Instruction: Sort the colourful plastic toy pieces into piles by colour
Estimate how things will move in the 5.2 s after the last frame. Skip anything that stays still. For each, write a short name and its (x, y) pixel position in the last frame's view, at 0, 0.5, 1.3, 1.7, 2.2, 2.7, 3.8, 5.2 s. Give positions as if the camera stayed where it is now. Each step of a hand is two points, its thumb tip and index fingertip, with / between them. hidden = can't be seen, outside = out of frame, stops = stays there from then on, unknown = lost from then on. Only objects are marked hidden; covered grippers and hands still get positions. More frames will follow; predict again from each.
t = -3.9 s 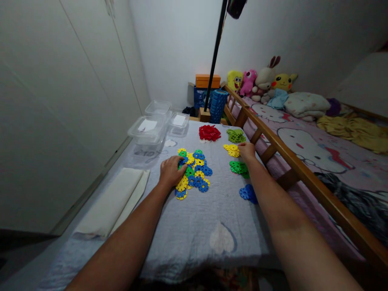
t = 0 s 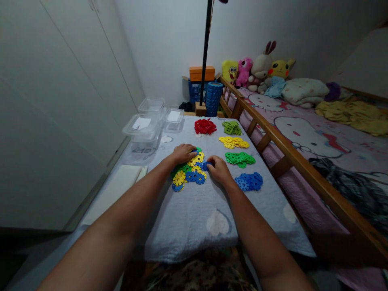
blue plastic flower disc: (207, 165) (208, 163) (250, 181) hidden hidden hidden hidden hidden
blue plastic flower disc: (201, 179) (201, 179) (201, 179) (201, 179) (202, 179) (205, 176) (252, 180) hidden
left hand: (196, 153)/(197, 151) (195, 168)/(192, 153) (193, 182)/(187, 162) (192, 181)/(187, 162) (193, 183)/(187, 163) (186, 173)/(181, 161) (182, 172)/(179, 162) (184, 177)/(179, 165)
right hand: (208, 165)/(207, 164) (211, 162)/(212, 163) (251, 180)/(249, 181) (247, 177)/(242, 176) (199, 181)/(200, 174) (208, 175)/(206, 176) (254, 177)/(251, 177) (201, 175)/(205, 174)

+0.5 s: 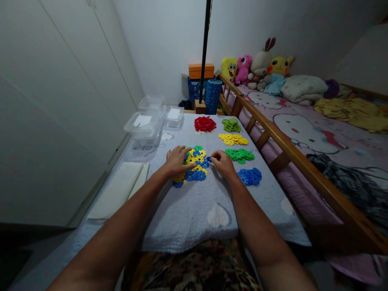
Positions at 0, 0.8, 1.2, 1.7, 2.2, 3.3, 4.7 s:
blue plastic flower disc: (209, 160) (249, 177) hidden hidden hidden hidden hidden
blue plastic flower disc: (201, 176) (201, 176) (201, 176) (203, 175) (205, 172) (251, 175) hidden
left hand: (195, 165)/(192, 151) (194, 178)/(188, 159) (193, 177)/(187, 159) (194, 179)/(187, 160) (187, 170)/(182, 158) (183, 169)/(180, 159) (185, 173)/(180, 162)
right hand: (212, 159)/(212, 159) (250, 175)/(248, 177) (246, 172)/(242, 172) (200, 177)/(200, 170) (208, 171)/(206, 172) (253, 173)/(250, 172) (201, 171)/(205, 170)

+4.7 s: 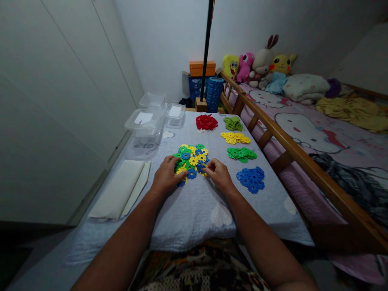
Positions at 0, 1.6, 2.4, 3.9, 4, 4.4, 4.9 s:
yellow plastic flower disc: (205, 173) (240, 137) hidden hidden hidden hidden hidden
yellow plastic flower disc: hidden (205, 152) (203, 154) (235, 138) (237, 136) hidden hidden
left hand: (187, 171)/(182, 160) (181, 164)/(181, 160) (180, 163)/(179, 158) (180, 164)/(180, 159) (180, 164)/(179, 159) (180, 164)/(179, 159) (182, 166)/(179, 158)
right hand: (204, 169)/(208, 169) (240, 135)/(239, 134) (204, 159)/(204, 158) unknown

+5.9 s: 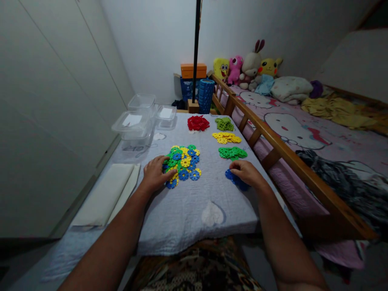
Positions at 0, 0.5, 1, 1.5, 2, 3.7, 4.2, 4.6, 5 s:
blue plastic flower disc: (195, 175) (195, 175) (194, 175) (219, 167) (239, 170) hidden hidden hidden hidden
yellow plastic flower disc: (198, 171) (198, 171) (198, 171) (198, 171) (198, 171) (220, 146) (224, 141) (227, 137) hidden
right hand: (231, 171)/(230, 172) (216, 168)/(213, 167) (194, 176)/(194, 172) (221, 165)/(219, 165) (242, 168)/(240, 169) (222, 146)/(222, 144) unknown

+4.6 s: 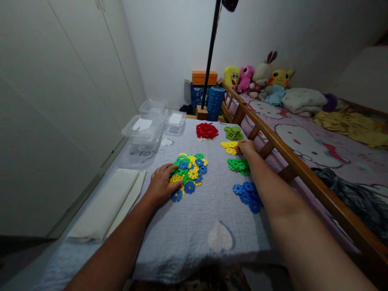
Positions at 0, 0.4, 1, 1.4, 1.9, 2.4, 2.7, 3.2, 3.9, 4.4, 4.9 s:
blue plastic flower disc: (203, 170) (203, 170) (201, 165) (205, 164) (249, 177) (256, 188) hidden hidden hidden hidden hidden
yellow plastic flower disc: hidden hidden hidden hidden (194, 174) (194, 174) (194, 174) (195, 173) (218, 158) (245, 149) (246, 150)
left hand: (180, 181)/(179, 169) (180, 181)/(179, 169) (177, 178)/(172, 167) (178, 181)/(173, 170) (181, 180)/(179, 171) (181, 179)/(177, 171) (180, 179)/(176, 170) (182, 181)/(180, 172) (190, 190)/(186, 171) stops
right hand: (234, 144)/(236, 143) (233, 145)/(232, 144) (200, 163)/(198, 158) (207, 162)/(204, 162) (250, 175)/(248, 174) (258, 187)/(255, 188) (248, 179)/(243, 177) (196, 176)/(196, 170) (221, 158)/(220, 158) (246, 148)/(246, 146) (247, 149)/(245, 147)

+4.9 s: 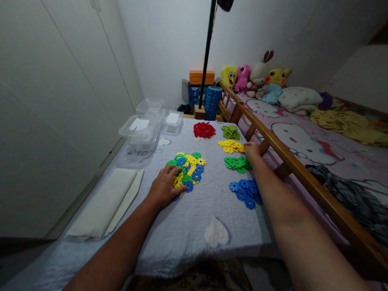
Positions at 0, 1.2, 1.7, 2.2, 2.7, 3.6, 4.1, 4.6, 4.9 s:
yellow plastic flower disc: (201, 162) (202, 160) (228, 149) (232, 149) (237, 149) hidden hidden hidden hidden
blue plastic flower disc: hidden hidden (202, 160) (202, 160) (202, 160) (204, 160) (233, 175) (246, 187) hidden
left hand: (185, 186)/(182, 170) (185, 183)/(182, 170) (184, 183)/(182, 171) (184, 183)/(181, 172) (184, 183)/(181, 172) (181, 178)/(178, 168) (182, 181)/(178, 167) stops
right hand: (244, 148)/(242, 146) (204, 161)/(203, 158) (229, 149)/(229, 148) unknown

